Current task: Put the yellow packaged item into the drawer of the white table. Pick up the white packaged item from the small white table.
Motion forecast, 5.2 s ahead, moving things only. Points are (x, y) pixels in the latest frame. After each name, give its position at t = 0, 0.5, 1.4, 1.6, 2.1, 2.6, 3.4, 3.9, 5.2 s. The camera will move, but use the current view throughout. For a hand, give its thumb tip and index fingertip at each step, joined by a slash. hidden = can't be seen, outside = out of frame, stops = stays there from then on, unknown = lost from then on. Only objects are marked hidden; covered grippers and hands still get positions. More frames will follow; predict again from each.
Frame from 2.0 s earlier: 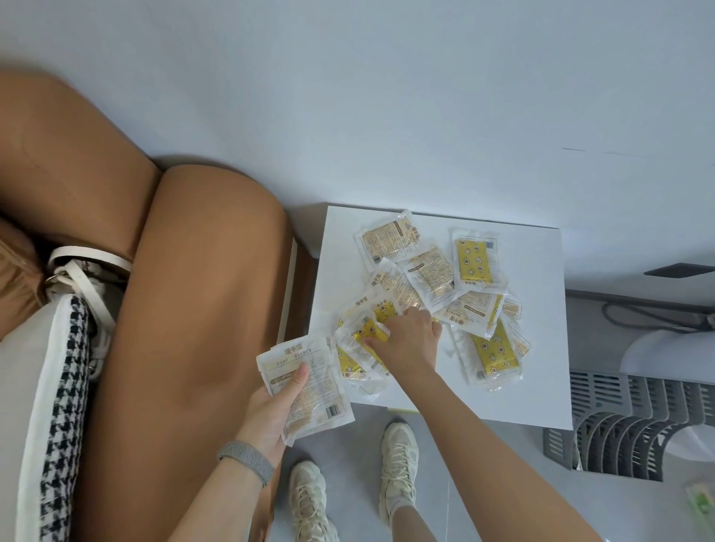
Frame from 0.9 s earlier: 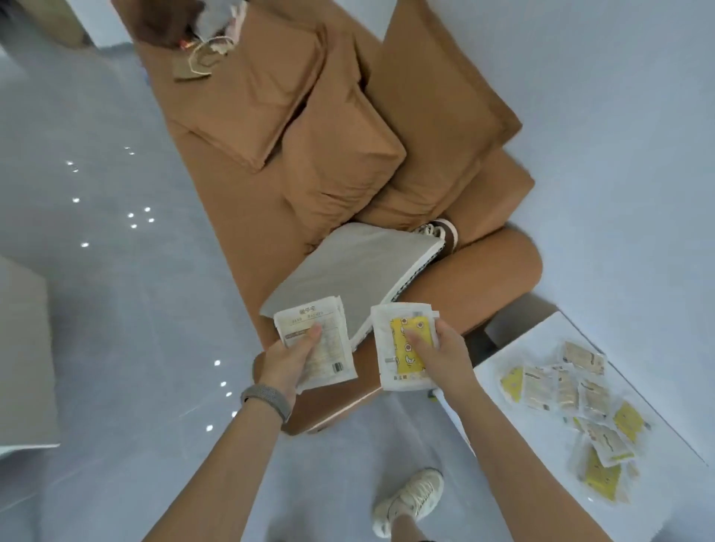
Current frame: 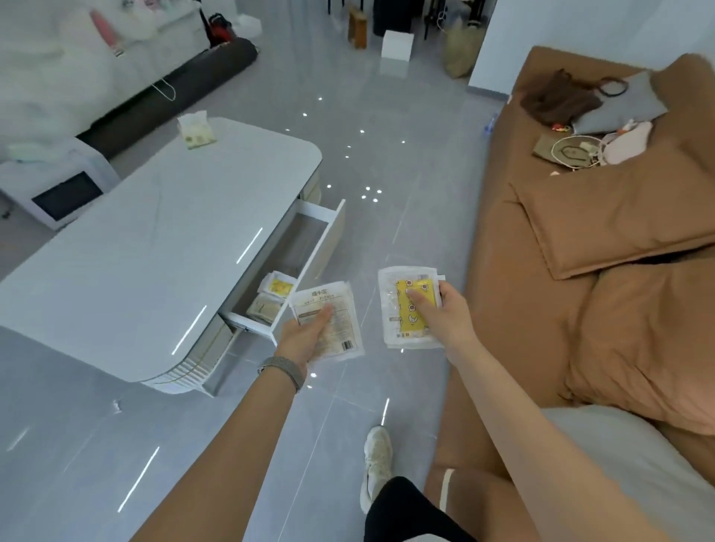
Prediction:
stack of white packets: (328, 321) (290, 226) (265, 232) (275, 245) (282, 265) (285, 263) (284, 260) (284, 260) hidden
yellow patterned packet: (413, 306) (346, 195) (300, 204) (298, 221) (297, 245) (300, 251) (290, 235) (290, 235) hidden
left hand: (333, 308)/(333, 314) (290, 216)/(294, 224) (268, 231)/(267, 232) (278, 243)/(277, 244) (282, 259)/(273, 265) (289, 266)/(275, 264) (242, 246)/(217, 244) (187, 252)/(135, 268) unknown
right hand: (409, 292)/(415, 292) (340, 186)/(346, 186) (294, 200)/(296, 200) (292, 218)/(294, 218) (290, 243)/(294, 242) (296, 249)/(295, 242) (248, 228)/(243, 227) (181, 235)/(152, 235) unknown

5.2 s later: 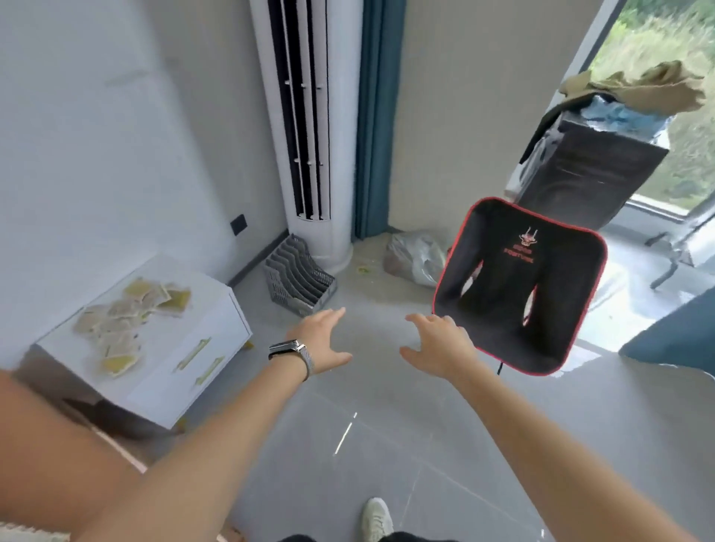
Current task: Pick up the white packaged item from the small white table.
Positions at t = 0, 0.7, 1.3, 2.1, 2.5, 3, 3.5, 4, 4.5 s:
stack of yellow patterned packets: (175, 300) (175, 300) (175, 300) (172, 300) (166, 298) (141, 323) (143, 324) (141, 301) (128, 326)
left hand: (352, 353)/(343, 304) (149, 295)/(120, 275) (126, 289)/(106, 283) (150, 325)/(139, 328) (151, 295)/(160, 312) (132, 319)/(133, 322) (135, 319)/(133, 322) (132, 297)/(140, 298) (115, 320)/(118, 328)
right hand: (401, 344)/(407, 312) (190, 262)/(186, 245) (159, 264)/(154, 257) (168, 306)/(172, 292) (166, 295)/(168, 299) (136, 300)/(154, 287) (143, 297)/(156, 278) (149, 294)/(139, 295) (122, 289)/(139, 276)

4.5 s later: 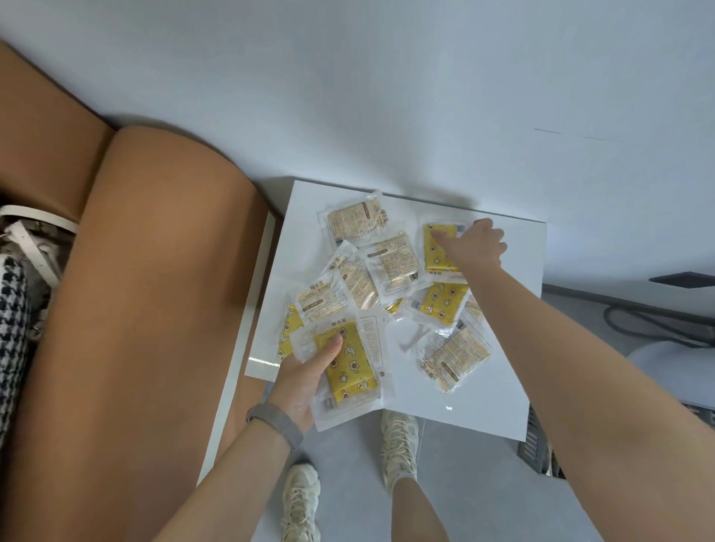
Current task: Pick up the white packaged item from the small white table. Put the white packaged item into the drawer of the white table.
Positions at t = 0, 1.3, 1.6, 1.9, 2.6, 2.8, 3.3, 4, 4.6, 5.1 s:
stack of yellow patterned packets: (346, 364) (342, 379) (330, 364) (267, 393) outside outside outside outside outside outside
yellow patterned packets: (444, 247) (452, 316) (446, 307) (347, 349) hidden hidden hidden hidden outside outside
left hand: (345, 341)/(344, 327) (339, 358)/(340, 348) (316, 345)/(318, 337) (212, 407)/(226, 401) unknown
right hand: (433, 233)/(475, 231) (446, 299)/(464, 301) (437, 290)/(447, 281) (322, 334)/(336, 311) unknown

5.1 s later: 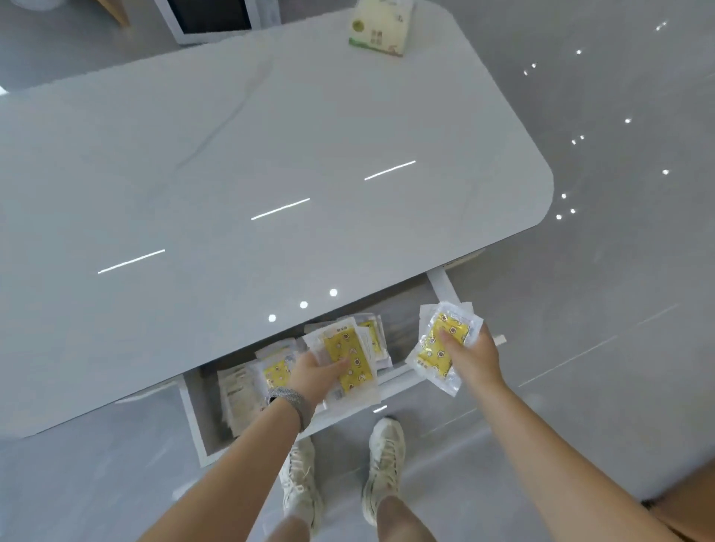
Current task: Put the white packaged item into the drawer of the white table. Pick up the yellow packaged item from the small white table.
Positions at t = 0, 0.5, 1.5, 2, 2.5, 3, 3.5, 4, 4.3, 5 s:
stack of yellow patterned packets: (347, 360) (362, 341) (381, 332) (381, 332) hidden hidden hidden hidden hidden hidden
yellow patterned packets: (444, 344) (422, 323) (425, 321) (385, 409) hidden hidden hidden hidden hidden hidden
left hand: (350, 360)/(348, 357) (370, 335)/(345, 322) (381, 347)/(368, 323) (211, 447)/(190, 378) unknown
right hand: (438, 330)/(452, 322) (420, 320)/(415, 292) (432, 329)/(432, 308) (319, 389)/(312, 340) unknown

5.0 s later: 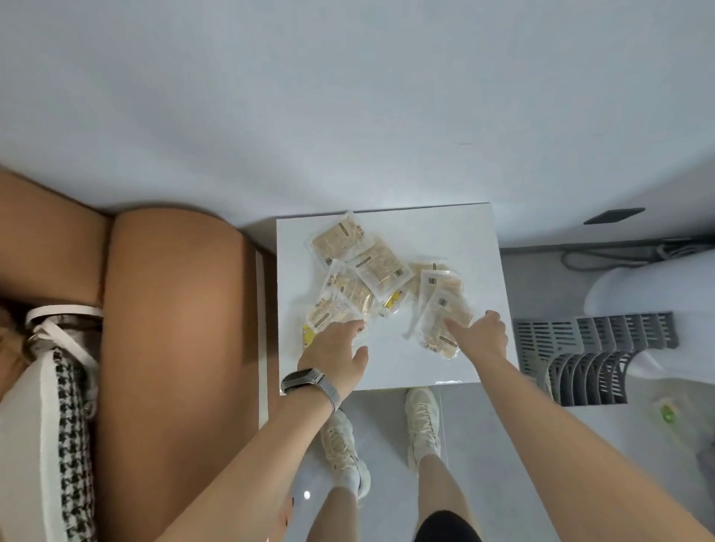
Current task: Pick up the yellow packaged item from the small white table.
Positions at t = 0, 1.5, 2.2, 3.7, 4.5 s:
stack of white packets: (446, 325) (369, 343) (302, 366) (275, 373) (256, 407)
white printed packets: (380, 267) (380, 267) (380, 263) (321, 328) (314, 340)
left hand: (362, 340)/(361, 313) (383, 318)/(381, 317) (308, 340)/(308, 343) (273, 349)/(276, 350) (245, 394)/(242, 388)
right hand: (446, 322)/(487, 317) (422, 319)/(421, 321) (368, 269)/(397, 241) (307, 339)/(329, 320) (297, 331)/(301, 310)

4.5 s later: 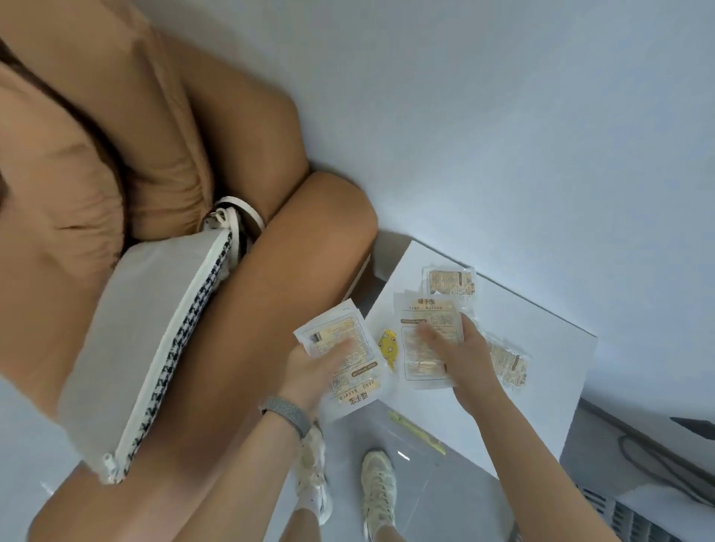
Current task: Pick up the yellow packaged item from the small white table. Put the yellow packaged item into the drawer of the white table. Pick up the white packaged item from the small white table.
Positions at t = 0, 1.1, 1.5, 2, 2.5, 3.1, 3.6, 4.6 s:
stack of white packets: (346, 360) hidden hidden hidden outside outside outside outside
white printed packets: (429, 339) hidden hidden hidden outside outside outside outside

